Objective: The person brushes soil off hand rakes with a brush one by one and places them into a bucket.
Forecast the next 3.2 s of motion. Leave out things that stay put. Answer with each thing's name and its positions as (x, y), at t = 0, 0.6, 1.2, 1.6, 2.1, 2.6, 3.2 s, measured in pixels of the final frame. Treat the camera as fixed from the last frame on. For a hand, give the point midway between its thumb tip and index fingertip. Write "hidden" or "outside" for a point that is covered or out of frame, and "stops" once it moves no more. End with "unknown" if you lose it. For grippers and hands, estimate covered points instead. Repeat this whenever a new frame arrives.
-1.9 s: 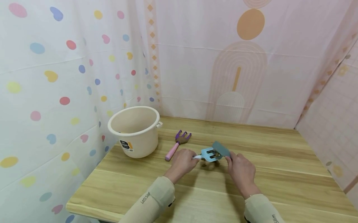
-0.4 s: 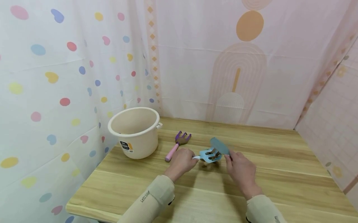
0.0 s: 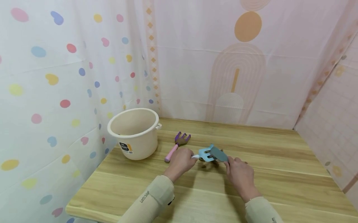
light blue hand rake: (201, 155) (202, 154) (202, 153) (202, 152) (202, 151) (204, 153) (196, 137)
teal brush: (222, 157) (223, 155) (226, 153) (218, 154) (227, 149) (223, 152) (239, 151)
left hand: (187, 159) (187, 159) (186, 158) (185, 157) (186, 156) (189, 157) (180, 144)
right hand: (217, 162) (219, 159) (222, 156) (216, 157) (221, 155) (218, 158) (232, 158)

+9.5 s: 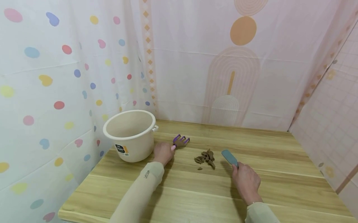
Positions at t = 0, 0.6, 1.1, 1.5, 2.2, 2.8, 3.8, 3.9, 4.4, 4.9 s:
purple hand rake with pink handle: (175, 146) (178, 146) (187, 146) (197, 156) (200, 162) stops
teal brush: (232, 160) (231, 161) (230, 160) (223, 155) (211, 158) (208, 159) (212, 158) (216, 157) (210, 158) (218, 157)
left hand: (164, 150) (165, 151) (174, 152) (184, 160) (188, 164) stops
right hand: (226, 168) (225, 169) (224, 168) (216, 160) (206, 162) (205, 161) (208, 163) (211, 162) (205, 162) (212, 162)

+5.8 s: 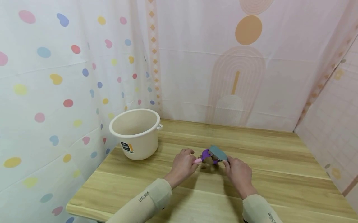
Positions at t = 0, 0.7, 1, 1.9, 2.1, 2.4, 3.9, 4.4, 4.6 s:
teal brush: (221, 155) (230, 153) (219, 154) (221, 155) (214, 159) (218, 159) stops
right hand: (216, 161) (223, 159) (215, 158) (215, 160) (209, 162) (213, 164) stops

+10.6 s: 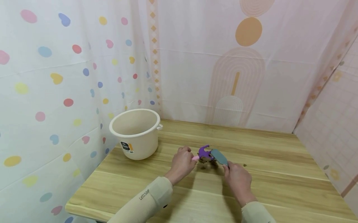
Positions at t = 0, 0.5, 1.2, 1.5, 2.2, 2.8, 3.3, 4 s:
teal brush: hidden (225, 158) (223, 159) (217, 155) (215, 158) (216, 154) (219, 159) (214, 155)

